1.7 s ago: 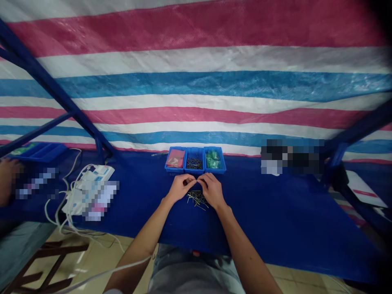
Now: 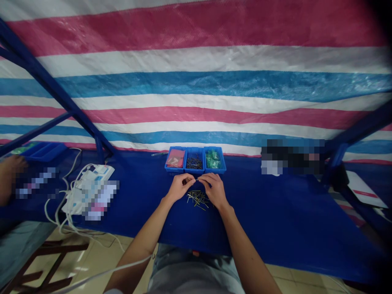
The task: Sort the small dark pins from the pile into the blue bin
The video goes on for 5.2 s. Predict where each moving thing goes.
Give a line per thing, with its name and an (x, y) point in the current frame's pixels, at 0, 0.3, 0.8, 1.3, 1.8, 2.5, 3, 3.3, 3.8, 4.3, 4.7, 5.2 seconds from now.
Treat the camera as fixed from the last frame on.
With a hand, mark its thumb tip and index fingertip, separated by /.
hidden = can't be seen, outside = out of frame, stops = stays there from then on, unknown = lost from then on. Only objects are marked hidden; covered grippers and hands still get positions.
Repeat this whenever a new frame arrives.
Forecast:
small dark pin: (197, 180) (197, 180) (198, 180) (198, 180) (197, 180) (198, 179) (200, 179) (200, 175) (201, 174) (201, 170) hidden hidden
right hand: (201, 179)/(197, 180) (202, 178)/(199, 181) (203, 177)/(202, 184) (206, 175)/(208, 185) (203, 178)/(199, 179) (203, 178)/(201, 181) (206, 176)/(206, 183) (206, 175)/(203, 177) (206, 175)/(205, 176) (207, 173)/(203, 171) (199, 187)/(199, 189) (200, 190)/(200, 191)

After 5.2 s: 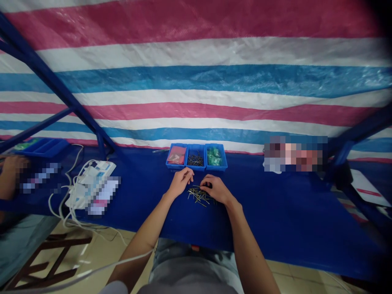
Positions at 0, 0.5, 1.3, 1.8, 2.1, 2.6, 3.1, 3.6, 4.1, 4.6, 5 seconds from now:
small dark pin: (198, 186) (197, 180) (197, 176) stops
right hand: (201, 187)/(200, 188) (201, 179)/(200, 180) (200, 178)/(197, 178) stops

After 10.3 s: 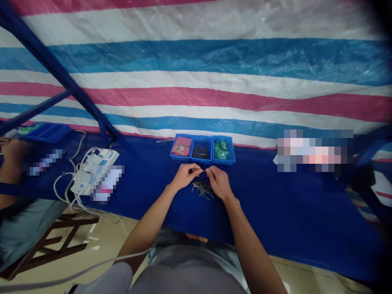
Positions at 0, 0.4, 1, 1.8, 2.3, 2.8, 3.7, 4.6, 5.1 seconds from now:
right hand: (208, 170)/(209, 178) (210, 169)/(210, 177) (209, 169)/(208, 176) (208, 170)/(205, 175) (206, 171)/(204, 174) (205, 172)/(203, 173) (205, 172)/(203, 175) (205, 172)/(203, 172) (207, 171)/(206, 176)

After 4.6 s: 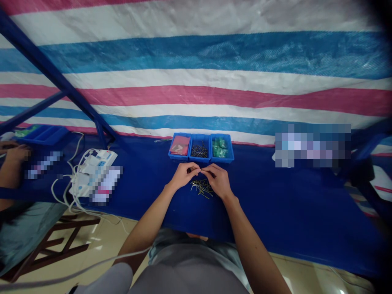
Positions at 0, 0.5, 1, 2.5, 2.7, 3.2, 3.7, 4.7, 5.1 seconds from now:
small dark pin: hidden hidden hidden hidden hidden (204, 181) (201, 172) stops
left hand: (201, 170)/(201, 171) (201, 170)/(201, 171) (201, 169)/(200, 171) (193, 153)/(189, 145) (191, 158)/(191, 156) (197, 170)/(197, 170) stops
right hand: (203, 171)/(201, 171) (205, 169)/(205, 175) (207, 169)/(206, 174) (208, 167)/(207, 169) (208, 170)/(204, 169) (205, 179)/(204, 179) (206, 172)/(203, 173) (203, 171)/(199, 172) (203, 170)/(202, 174)

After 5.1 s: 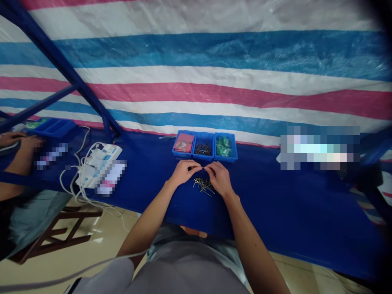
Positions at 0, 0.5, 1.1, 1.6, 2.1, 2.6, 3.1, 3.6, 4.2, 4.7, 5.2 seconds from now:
small dark pin: (203, 167) (204, 167) (203, 168) (203, 168) (203, 169) (202, 169) (202, 168) (203, 168) (203, 168) (204, 168) (194, 155)
left hand: (202, 168)/(202, 169) (201, 167)/(202, 168) (201, 168)/(200, 170) (202, 168)/(201, 169) (202, 169)/(202, 171) (202, 170)/(202, 171) (202, 168)/(201, 170) (202, 168)/(201, 169) (202, 167)/(201, 169) (201, 167)/(201, 169) (193, 157)/(192, 155)

